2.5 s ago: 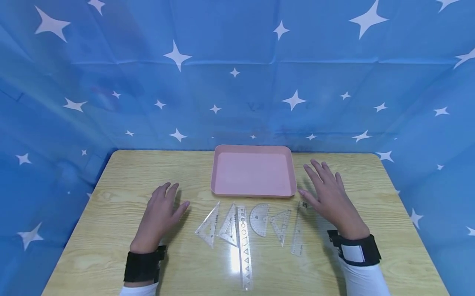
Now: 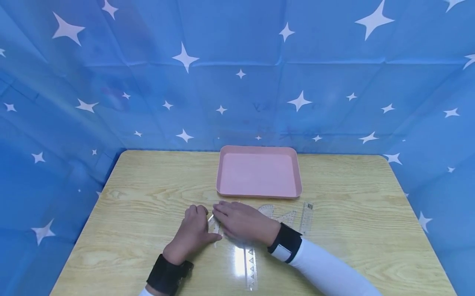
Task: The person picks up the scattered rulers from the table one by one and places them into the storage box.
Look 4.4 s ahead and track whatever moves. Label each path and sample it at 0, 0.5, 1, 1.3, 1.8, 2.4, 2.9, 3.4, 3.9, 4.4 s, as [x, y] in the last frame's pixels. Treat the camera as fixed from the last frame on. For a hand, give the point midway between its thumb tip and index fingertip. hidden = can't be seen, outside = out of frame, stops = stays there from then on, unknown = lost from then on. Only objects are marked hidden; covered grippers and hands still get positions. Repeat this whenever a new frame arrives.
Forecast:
clear 30-60 triangle ruler: [213, 224] [212, 223] [210, 222] [211, 221] [211, 220] [211, 220] [212, 219] [211, 220] [209, 218] [206, 216]
left hand: [214, 226] [213, 226] [205, 228] [205, 227] [206, 224] stops

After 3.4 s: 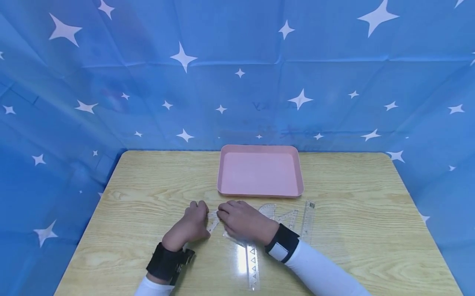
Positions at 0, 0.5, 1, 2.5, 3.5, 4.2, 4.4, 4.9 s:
left hand: [206, 224] [204, 220] [205, 221] [207, 214] stops

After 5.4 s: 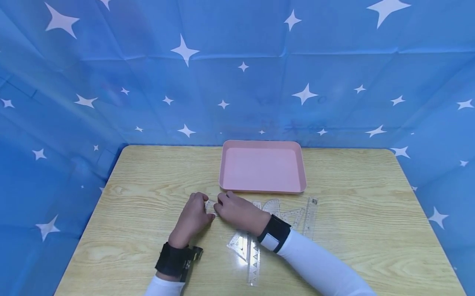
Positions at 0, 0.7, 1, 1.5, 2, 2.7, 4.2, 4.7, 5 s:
clear 30-60 triangle ruler: [211, 208] [212, 208] [212, 208] [213, 209] [214, 209] [216, 206] [233, 186] [242, 180] [244, 179]
left hand: [210, 207] [210, 207] [209, 207] [208, 204] [207, 204] [210, 200] [229, 185] [237, 179] [237, 177]
right hand: [221, 207] [219, 204] [219, 203] [221, 203] [220, 201] [223, 198] [245, 181] [252, 175] [252, 175]

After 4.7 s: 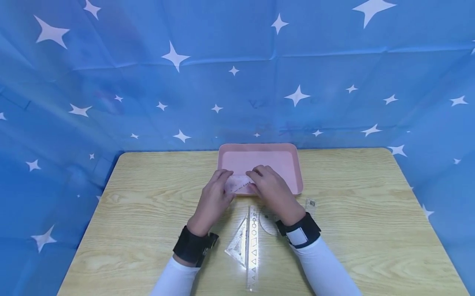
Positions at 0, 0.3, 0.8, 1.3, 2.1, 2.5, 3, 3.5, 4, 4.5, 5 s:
clear 30-60 triangle ruler: [237, 183] [239, 182] [241, 178] [241, 172] stops
left hand: [233, 182] [233, 180] [238, 176] [240, 170] [240, 169] [241, 169] [241, 168] [243, 166] [243, 178] [244, 192] [245, 208]
right hand: [247, 178] [248, 178] [249, 175] [252, 171] [271, 165] [279, 164] [294, 169] [289, 176] [275, 192] [259, 208] [252, 218]

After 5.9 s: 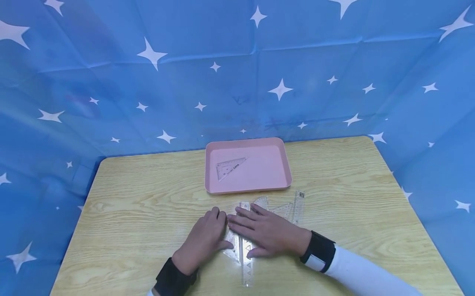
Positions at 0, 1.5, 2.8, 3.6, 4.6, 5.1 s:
clear 45-degree triangle ruler: [232, 242] [220, 227] [218, 213] stops
left hand: [229, 233] [213, 218] [211, 213] stops
right hand: [237, 238] [229, 233] [224, 227] [218, 212] stops

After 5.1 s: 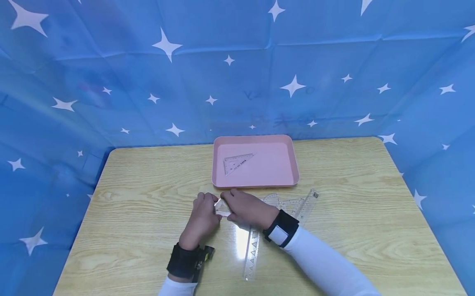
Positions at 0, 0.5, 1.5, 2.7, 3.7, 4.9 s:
clear 45-degree triangle ruler: [223, 207] [222, 207] [222, 206] [224, 206] [227, 199] [237, 178]
left hand: [218, 208] [219, 209] [219, 207] [219, 202] [219, 191] [231, 179]
right hand: [223, 206] [223, 206] [227, 207] [232, 203] [235, 197] [246, 177]

